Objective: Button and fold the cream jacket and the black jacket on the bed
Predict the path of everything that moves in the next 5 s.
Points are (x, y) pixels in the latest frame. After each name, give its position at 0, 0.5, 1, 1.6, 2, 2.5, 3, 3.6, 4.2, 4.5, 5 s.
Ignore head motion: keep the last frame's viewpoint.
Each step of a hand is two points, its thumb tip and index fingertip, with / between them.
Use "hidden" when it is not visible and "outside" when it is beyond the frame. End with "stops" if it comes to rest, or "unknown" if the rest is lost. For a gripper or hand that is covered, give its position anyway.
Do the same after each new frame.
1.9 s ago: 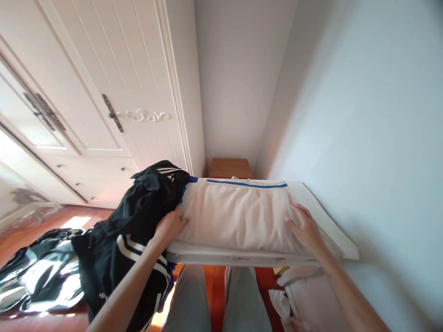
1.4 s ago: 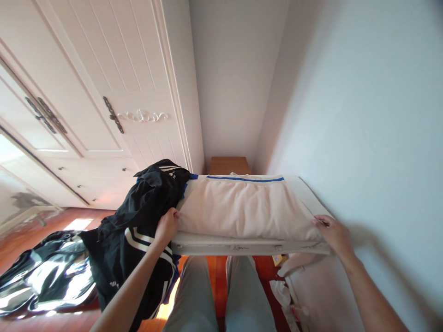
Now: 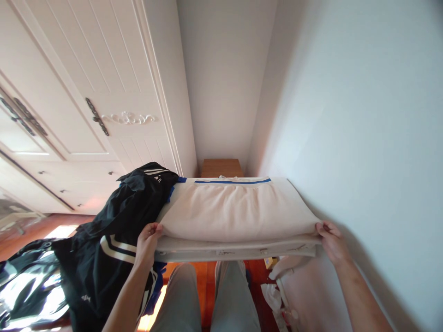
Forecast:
left hand: (163, 224)/(160, 228) (166, 230)/(163, 232) (159, 224)/(159, 227) (197, 198)/(195, 192) (225, 193)/(222, 185) stops
right hand: (315, 223)/(317, 224) (311, 229)/(315, 229) (315, 222)/(315, 224) (296, 208)/(292, 199) (228, 192)/(228, 184) (239, 190)/(238, 186) (240, 189)/(239, 187) (240, 194)/(238, 188) (264, 200)/(265, 193) (271, 199)/(272, 192) (274, 199)/(272, 193)

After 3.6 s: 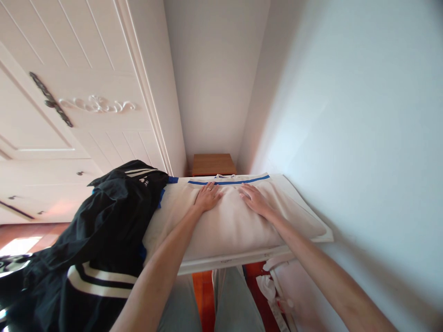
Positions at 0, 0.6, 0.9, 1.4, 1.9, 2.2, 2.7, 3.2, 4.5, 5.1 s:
right hand: (241, 195)/(238, 188) (265, 200)/(265, 192) (273, 199)/(273, 190) (276, 199)/(273, 192) (275, 200)/(272, 193) (278, 201)/(276, 194) (258, 194)/(256, 185) (246, 184)/(244, 179) (247, 178)/(248, 178) (249, 177)/(249, 176)

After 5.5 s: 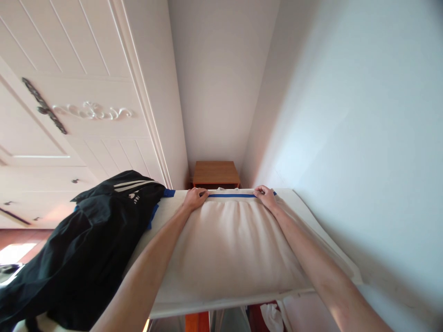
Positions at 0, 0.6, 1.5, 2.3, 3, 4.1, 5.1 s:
cream jacket with blue stripe: (233, 239) (234, 240) (234, 240) (232, 236) (232, 236) (238, 245) (279, 266)
left hand: (209, 191)/(209, 194) (211, 192)/(209, 196) (211, 188)/(210, 190) (236, 220)/(231, 204) (198, 233)/(195, 221) (176, 280)/(172, 280) (222, 222)/(215, 215)
right hand: (255, 192)/(255, 191) (256, 191)/(256, 191) (255, 191)/(254, 193) (239, 210)/(234, 201) (257, 258)/(250, 238) (323, 273)/(320, 258) (349, 310)/(326, 298)

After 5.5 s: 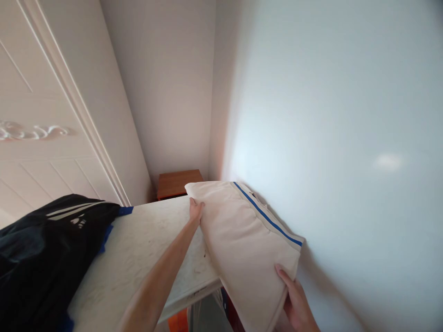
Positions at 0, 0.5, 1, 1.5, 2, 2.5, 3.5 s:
left hand: (203, 204)/(199, 200) (208, 197)/(203, 189) (208, 198)/(203, 189) (218, 205)/(217, 198) (218, 205)/(216, 198) (219, 205)/(215, 197) (244, 224)/(237, 208)
right hand: (278, 267)/(273, 261) (279, 252)/(277, 250) (277, 256)/(276, 254) (280, 268)/(278, 266) (269, 260)/(268, 273) (235, 204)/(235, 198) unknown

